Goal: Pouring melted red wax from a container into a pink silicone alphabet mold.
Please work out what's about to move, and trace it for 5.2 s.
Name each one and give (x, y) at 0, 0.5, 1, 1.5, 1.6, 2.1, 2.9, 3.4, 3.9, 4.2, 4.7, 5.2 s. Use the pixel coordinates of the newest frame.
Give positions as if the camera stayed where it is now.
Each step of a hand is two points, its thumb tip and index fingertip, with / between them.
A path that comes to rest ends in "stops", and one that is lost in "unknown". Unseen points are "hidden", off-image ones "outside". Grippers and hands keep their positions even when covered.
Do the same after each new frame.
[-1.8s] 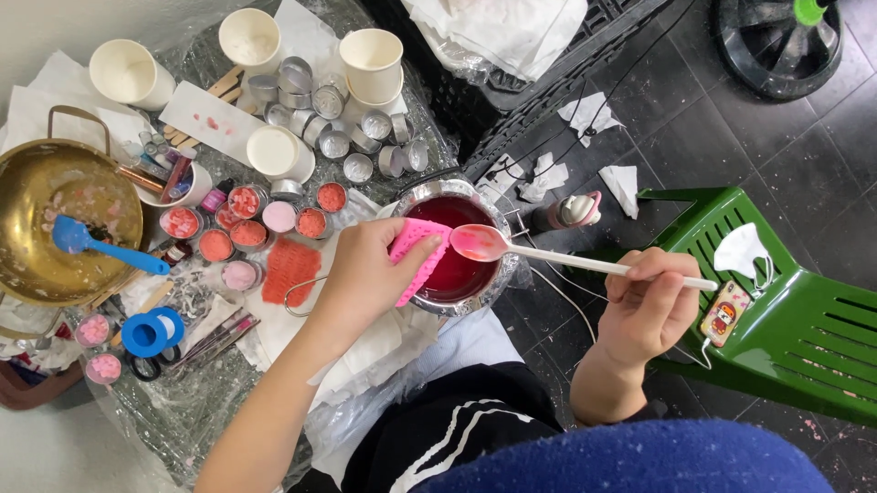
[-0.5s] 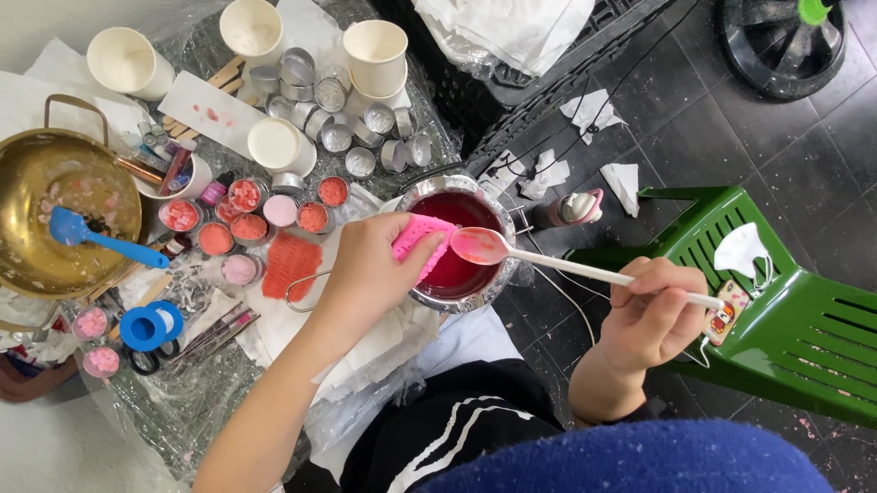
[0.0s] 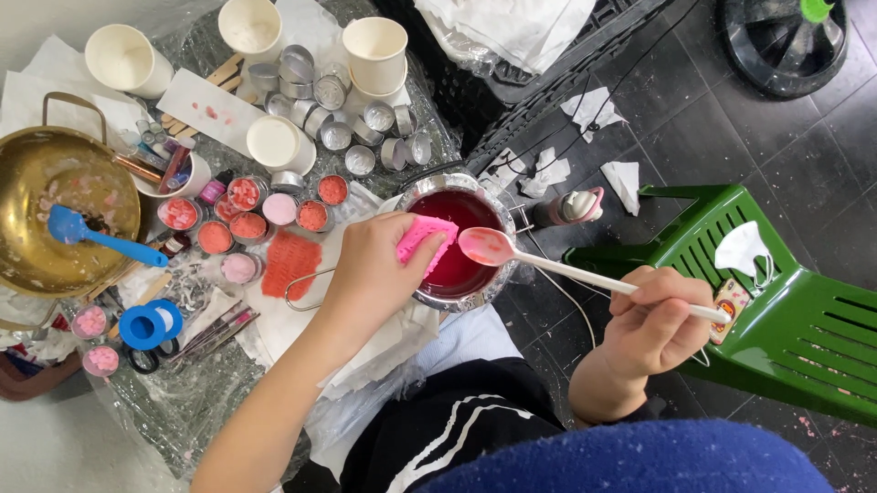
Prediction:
pink silicone alphabet mold: (426, 242) (419, 247) (418, 244) (415, 244) (416, 242) (416, 258) (423, 273) (422, 272) (420, 271) (419, 270) (422, 264) (424, 258)
long white plastic spoon: (578, 274) (576, 268) (570, 265) (554, 253) (544, 248) (526, 253) (572, 250) stops
left hand: (442, 239)/(441, 226) (436, 239)/(434, 228) (429, 234)/(428, 218) (417, 229)/(420, 216) (410, 240)/(417, 211) (396, 261)/(407, 227) (412, 288)/(406, 231) (412, 288)/(406, 231) (410, 288)/(404, 230) (407, 287)/(400, 231) (410, 288)/(403, 239) (420, 291)/(409, 249)
right hand: (684, 311)/(653, 293) (678, 293)/(646, 281) (663, 284)/(632, 275) (631, 263)/(606, 259) (614, 251)/(591, 251) (590, 238)/(567, 244) (685, 242)/(645, 251) (690, 253)/(654, 255) (692, 254)/(653, 253) (697, 258)/(653, 260) (694, 258)/(654, 254) (699, 258)/(657, 251)

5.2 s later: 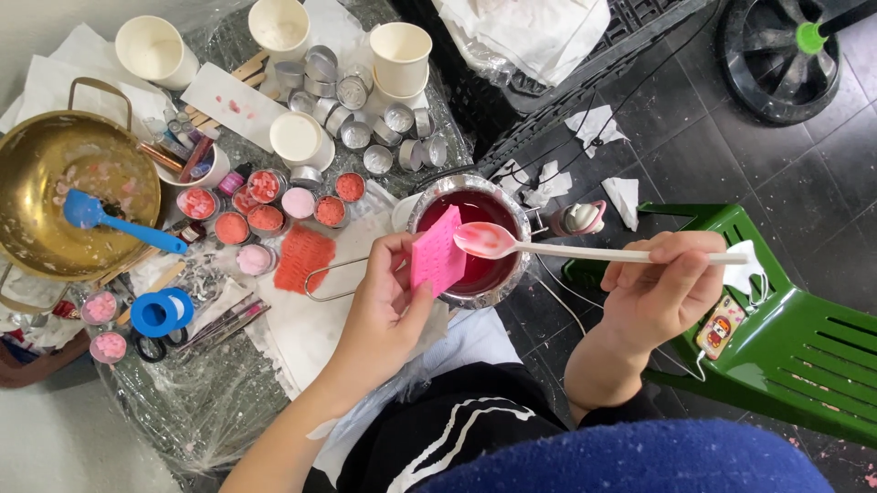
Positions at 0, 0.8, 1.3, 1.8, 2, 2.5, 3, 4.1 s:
long white plastic spoon: (586, 252) (601, 254) (551, 249) (552, 242) (578, 240) (588, 245) (592, 248) (584, 250)
left hand: (432, 285)/(423, 244) (423, 279)/(408, 236) (409, 270)/(396, 224) (404, 265)/(377, 208) (409, 267)/(373, 200) (428, 254)/(414, 192) (429, 254)/(418, 194) (417, 253)/(400, 193)
right hand: (707, 261)/(664, 254) (730, 265)/(682, 255) (620, 245)/(592, 247) (637, 227)/(606, 232) (681, 232)/(647, 236) (705, 246)/(659, 248) (712, 258)/(668, 255) (684, 255)/(648, 250)

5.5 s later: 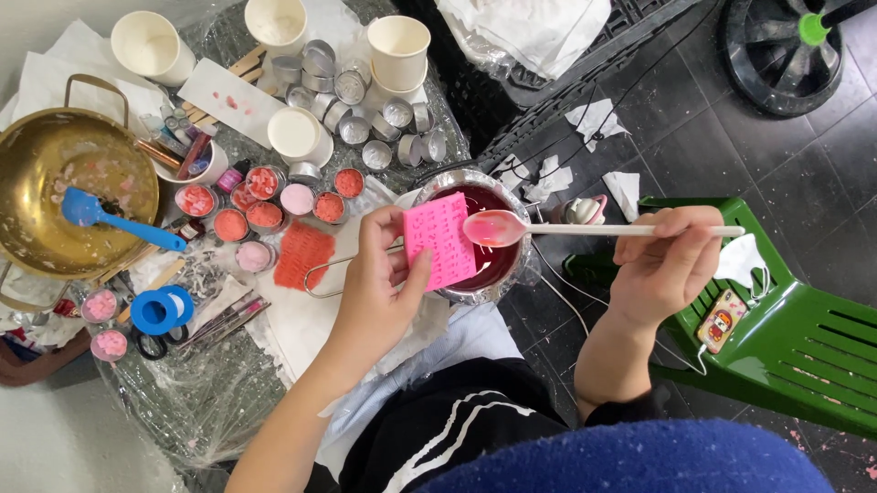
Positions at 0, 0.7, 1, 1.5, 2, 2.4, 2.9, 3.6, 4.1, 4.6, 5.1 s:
pink silicone alphabet mold: (440, 242) (439, 243) (437, 241) (430, 236) (424, 238) (427, 238) (431, 239) (428, 235) (427, 225) stops
long white plastic spoon: (589, 230) (590, 238) (589, 241) (546, 239) (551, 237) (585, 234) (577, 239) (581, 249) (544, 233) (561, 237) (569, 234)
left hand: (431, 254)/(404, 214) (427, 255)/(403, 214) (426, 255)/(403, 218) (420, 253)/(398, 220) (411, 249)/(378, 188) (415, 249)/(379, 185) (418, 249)/(382, 185) (414, 249)/(382, 185) (412, 244)/(382, 181) (413, 238)/(399, 223) (416, 240)/(400, 226)
right hand: (711, 233)/(664, 235) (713, 266)/(671, 247) (710, 267)/(667, 250) (612, 234)/(588, 236) (637, 222)/(608, 228) (701, 236)/(657, 239) (693, 254)/(655, 243) (704, 277)/(663, 257) (609, 227)/(584, 231) (653, 219)/(623, 227) (668, 237)/(634, 231)

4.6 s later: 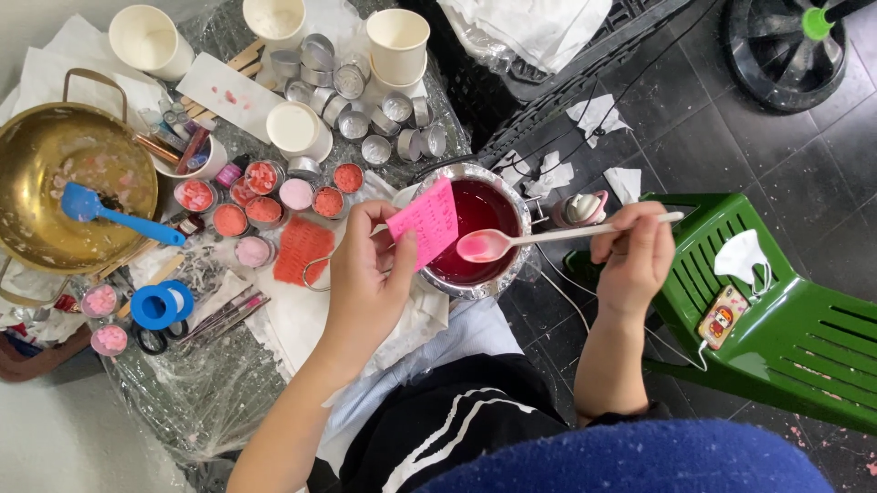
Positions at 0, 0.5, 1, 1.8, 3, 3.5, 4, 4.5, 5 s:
long white plastic spoon: (562, 234) (570, 231) (555, 230) (550, 225) (534, 215) (540, 232) (552, 214) (541, 224) (546, 224)
left hand: (413, 235)/(398, 220) (416, 237)/(400, 223) (419, 237)/(400, 225) (396, 222)/(384, 203) (399, 227)/(386, 209) (402, 225)/(389, 210) (403, 229)/(390, 214) stops
right hand: (655, 216)/(624, 223) (670, 234)/(636, 228) (624, 224)/(600, 226) (641, 220)/(605, 221) (619, 205)/(590, 207) (603, 212)/(580, 223) (644, 195)/(611, 204) (609, 209)/(583, 217) (637, 204)/(604, 211)

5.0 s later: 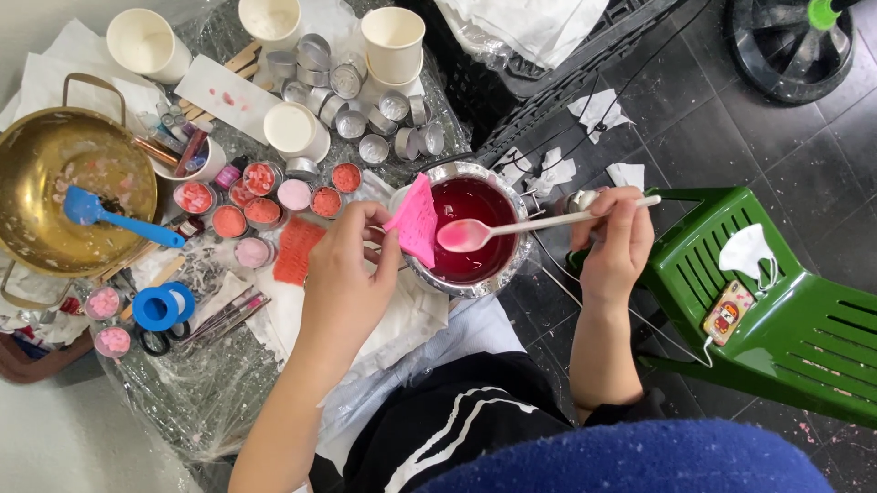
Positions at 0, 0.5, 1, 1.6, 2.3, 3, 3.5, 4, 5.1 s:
left hand: (396, 234)/(383, 219) (396, 235)/(382, 219) (397, 236)/(382, 220) (395, 235)/(382, 221) (393, 234)/(383, 219) (378, 230)/(365, 216) (371, 215)/(362, 202) (375, 219)/(370, 206) (379, 224)/(370, 208)
right hand: (632, 202)/(600, 210) (615, 207)/(589, 214) (619, 206)/(590, 216) (612, 207)/(582, 209) (611, 228)/(578, 227) (589, 215)/(564, 223) (620, 209)/(589, 218) (642, 205)/(610, 213) (625, 218)/(592, 222)

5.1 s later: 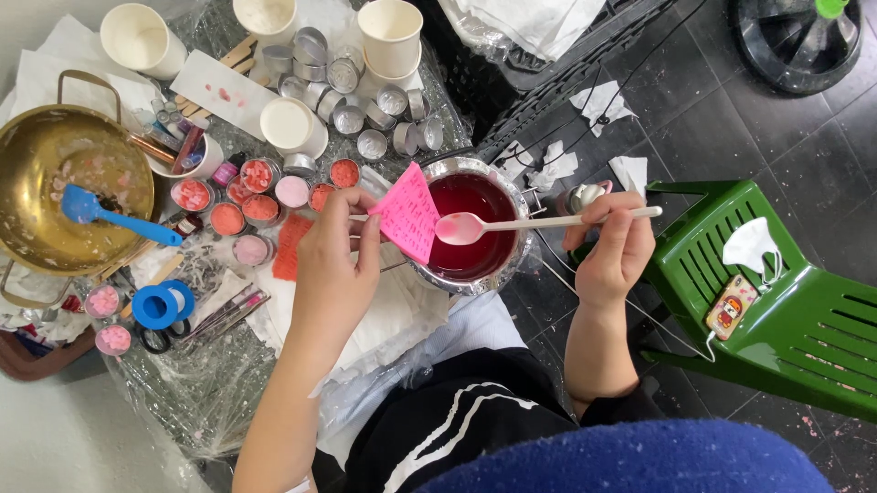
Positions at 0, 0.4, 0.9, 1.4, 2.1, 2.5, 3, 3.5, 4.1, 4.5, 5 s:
pink silicone alphabet mold: (407, 214) (409, 214) (426, 215) (435, 220) (426, 220) (421, 215) (420, 213) (432, 216) (432, 215) (431, 210) (421, 209)
long white plastic spoon: (540, 222) (538, 225) (565, 224) (574, 203) (562, 215) (529, 226) (558, 223) (561, 206) (566, 222) (562, 222) (528, 229)
left hand: (377, 221)/(368, 204) (376, 223)/(367, 206) (395, 224)/(388, 208) (423, 232)/(418, 215) (398, 235)/(392, 219) (393, 227)/(390, 210) (404, 226)/(402, 205) (417, 229)/(415, 209) (418, 235)/(415, 211) (415, 228)/(411, 205) (399, 223)/(390, 209)
right hand: (626, 214)/(593, 217) (606, 209)/(578, 216) (668, 205)/(634, 212) (687, 207)/(642, 206) (660, 209)/(624, 208) (590, 207)/(566, 216) (656, 204)/(624, 212) (680, 204)/(639, 205) (658, 225)/(625, 220) (641, 226)/(613, 224) (610, 204)/(581, 214)

